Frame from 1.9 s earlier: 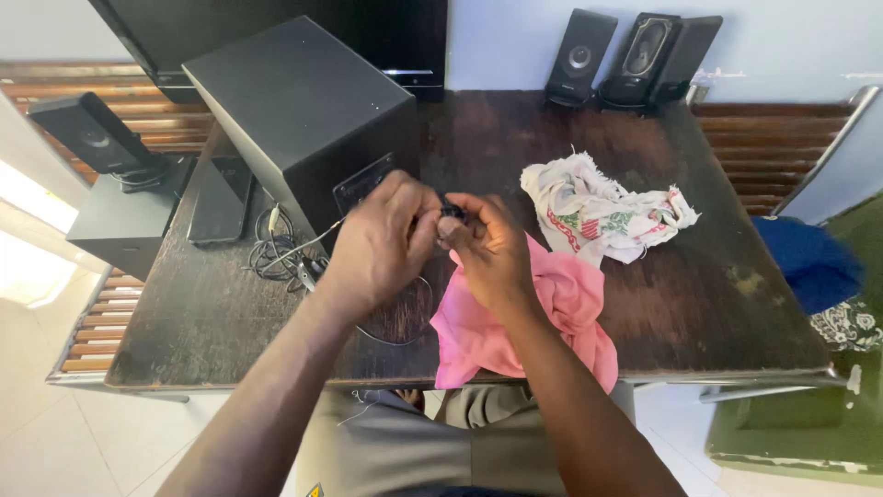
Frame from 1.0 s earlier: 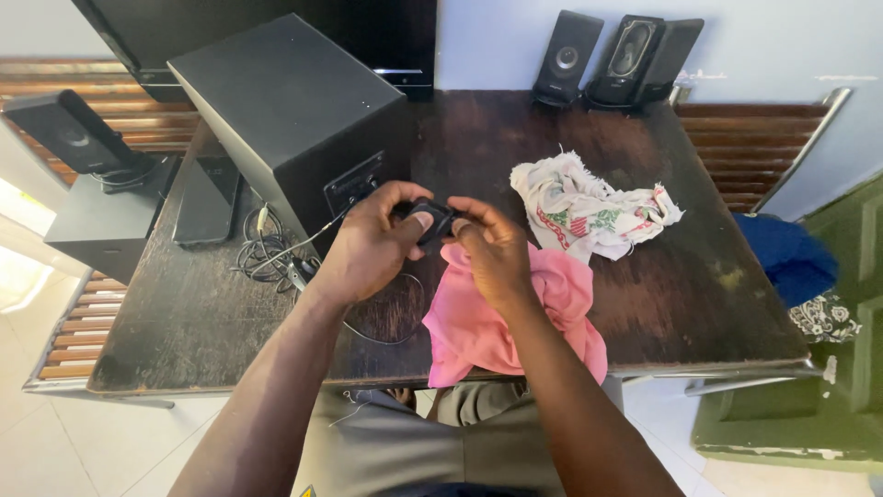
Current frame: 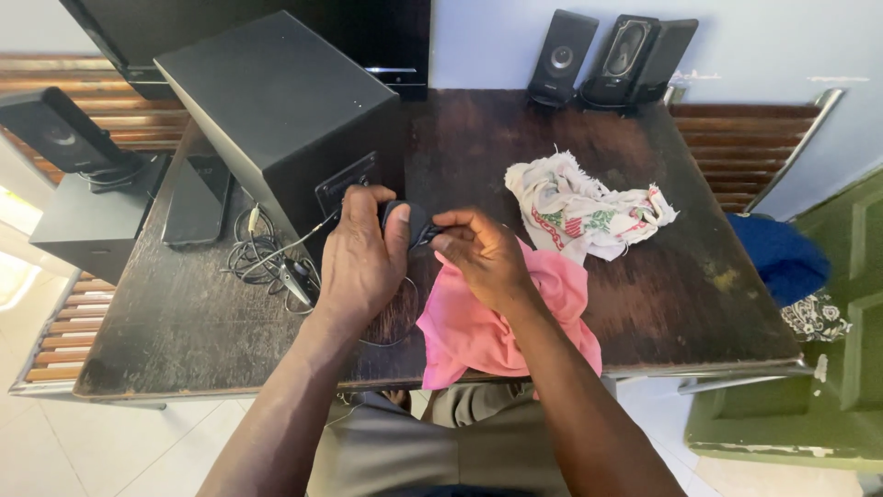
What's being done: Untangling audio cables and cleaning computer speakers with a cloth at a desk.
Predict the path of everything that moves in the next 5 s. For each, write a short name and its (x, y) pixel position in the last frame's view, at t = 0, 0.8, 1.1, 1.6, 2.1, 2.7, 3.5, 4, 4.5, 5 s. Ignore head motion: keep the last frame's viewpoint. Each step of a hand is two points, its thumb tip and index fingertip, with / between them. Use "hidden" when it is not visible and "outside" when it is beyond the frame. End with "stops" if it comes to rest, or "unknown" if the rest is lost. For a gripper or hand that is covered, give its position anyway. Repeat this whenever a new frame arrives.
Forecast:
left hand: (404, 212)/(384, 194) (386, 241)/(369, 201) (409, 243)/(389, 227) (427, 258)/(385, 196) (427, 244)/(406, 215) (419, 237)/(395, 221) (411, 242)/(398, 233) (418, 249)/(406, 218) (427, 249)/(404, 235) (441, 263)/(404, 239)
right hand: (438, 243)/(436, 223) (446, 240)/(444, 220) (450, 238)/(446, 220) (455, 237)/(455, 213) (449, 229)/(446, 198) (443, 238)/(440, 218) (431, 240)/(442, 221) (431, 264)/(435, 238) (415, 188)/(416, 193) (403, 175)/(407, 188)

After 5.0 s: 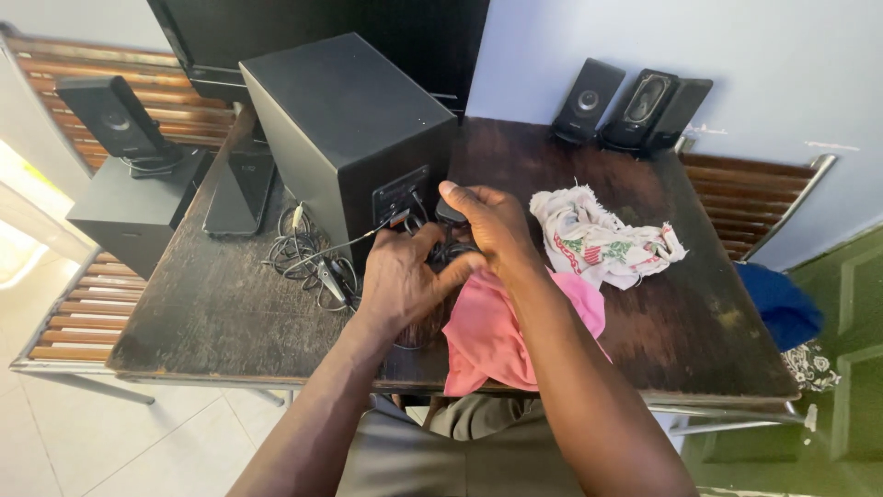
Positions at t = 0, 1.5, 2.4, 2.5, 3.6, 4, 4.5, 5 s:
black power cord with plug: (447, 237) (426, 234) stops
tangled audio cable with volume control: (305, 258) (305, 258) (415, 299) (454, 295) (563, 279) (545, 254) (541, 237) (547, 225)
left hand: (479, 268)/(444, 245) (289, 292)/(293, 287) (402, 318)/(392, 302) (428, 308)/(432, 295) (574, 265)/(574, 243) (556, 239)/(551, 238) (520, 201)/(526, 204) (536, 232)/(540, 212)
right hand: (448, 187)/(447, 200) (425, 287)/(413, 283) (511, 271)/(506, 256) (551, 260)/(546, 246) (654, 238)/(656, 214) (626, 239)/(637, 231) (575, 247)/(574, 238) (598, 238)/(596, 229)

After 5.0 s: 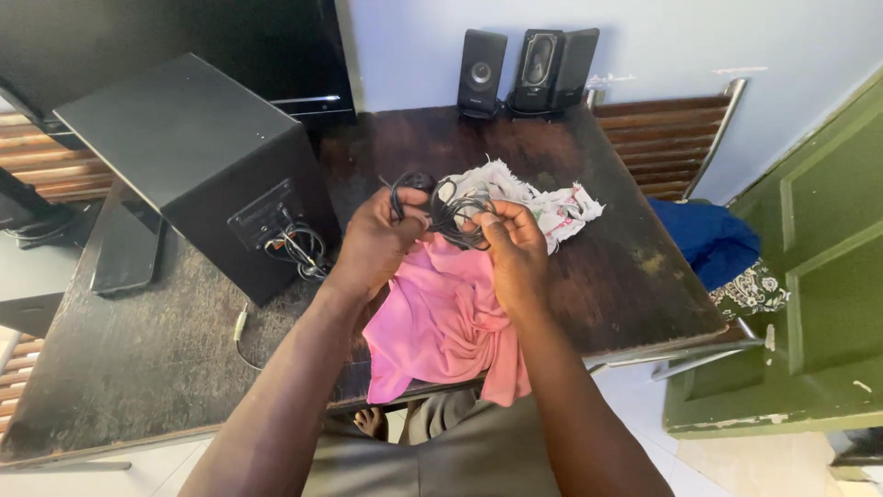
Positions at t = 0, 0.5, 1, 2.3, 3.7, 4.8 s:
tangled audio cable with volume control: (448, 213) (450, 239) (413, 240) (348, 281) (204, 289) (242, 273)
left hand: (425, 224)/(426, 202) (435, 209)/(437, 196) (433, 207)/(453, 183) (354, 277)/(363, 271) (201, 294)/(157, 248) (224, 266)/(210, 270)
right hand: (491, 218)/(489, 209) (458, 226)/(450, 206) (427, 226)/(439, 163) (369, 315)/(368, 267) (255, 260)/(245, 243) (346, 258)/(330, 224)

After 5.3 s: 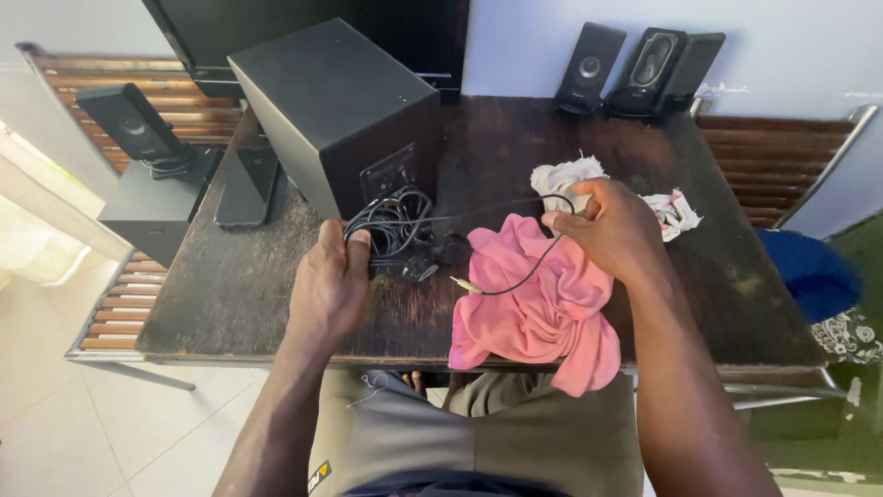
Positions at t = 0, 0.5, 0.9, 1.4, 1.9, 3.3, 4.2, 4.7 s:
left hand: (363, 233)/(352, 248) (357, 236)/(344, 236) (356, 238)/(340, 240) (363, 245)/(345, 246) (373, 247)/(352, 232) (353, 252)/(351, 251) (372, 261)/(353, 241) (374, 264)/(365, 232)
right hand: (548, 220)/(577, 203) (450, 296)/(433, 278) (463, 305)/(457, 295) (378, 251)/(381, 244) (388, 250)/(387, 239) (819, 142)/(795, 172) (374, 261)/(381, 257) (388, 258)/(399, 251)

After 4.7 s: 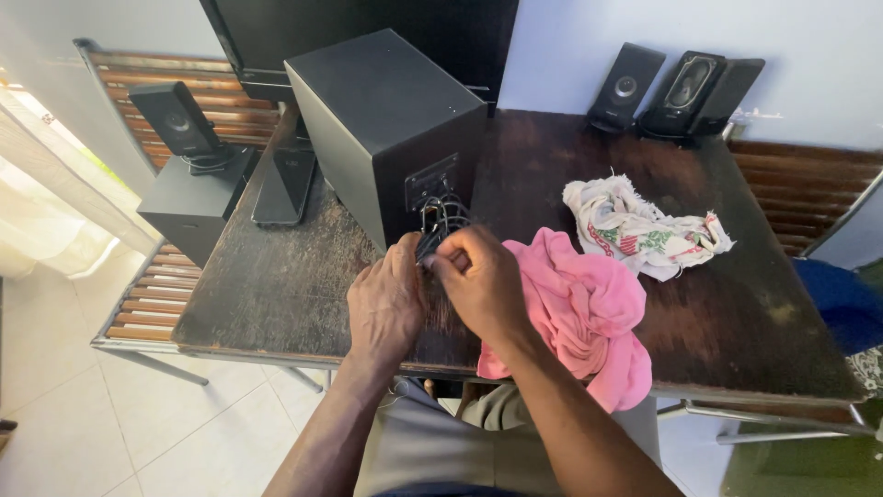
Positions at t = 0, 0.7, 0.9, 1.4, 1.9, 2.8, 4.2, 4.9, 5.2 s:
tangled audio cable with volume control: (430, 244) (439, 262) (441, 266) (440, 255) (432, 245) (428, 242) (414, 240) (428, 241) (435, 242)
left hand: (418, 264)/(413, 233) (423, 277)/(426, 240) (419, 281)/(427, 245) (418, 269)/(414, 247) (403, 251)/(391, 236) (400, 250)/(388, 238) (402, 261)/(390, 238) (419, 276)/(420, 245) (422, 280)/(430, 239)
right hand: (431, 260)/(443, 254) (441, 238)/(428, 245) (442, 237)/(438, 246) (450, 362)/(458, 329) (480, 351)/(472, 345) (492, 345)/(479, 336) (418, 265)/(425, 263) (435, 233)/(426, 217) (441, 236)/(422, 236)

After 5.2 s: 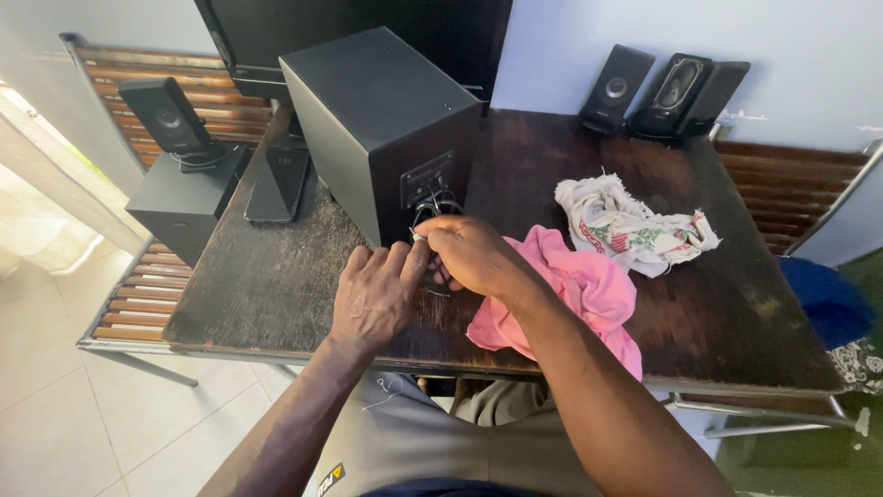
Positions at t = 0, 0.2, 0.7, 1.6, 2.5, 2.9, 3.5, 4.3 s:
tangled audio cable with volume control: (425, 240) (428, 238) (433, 250) (418, 249) (427, 265) (426, 250) (423, 245) (419, 244)
left hand: (412, 278)/(420, 237) (415, 275)/(424, 236) (412, 276)/(421, 247) (402, 256)/(401, 267) (422, 267)/(431, 276) (418, 263)/(413, 281) (408, 263)/(397, 274) (407, 253)/(401, 268)
right hand: (432, 234)/(412, 234) (430, 228)/(420, 237) (436, 234)/(430, 227) (509, 304)/(487, 300) (439, 299)/(437, 280) (436, 284)/(434, 264) (413, 273)/(416, 266) (429, 266)/(429, 254)

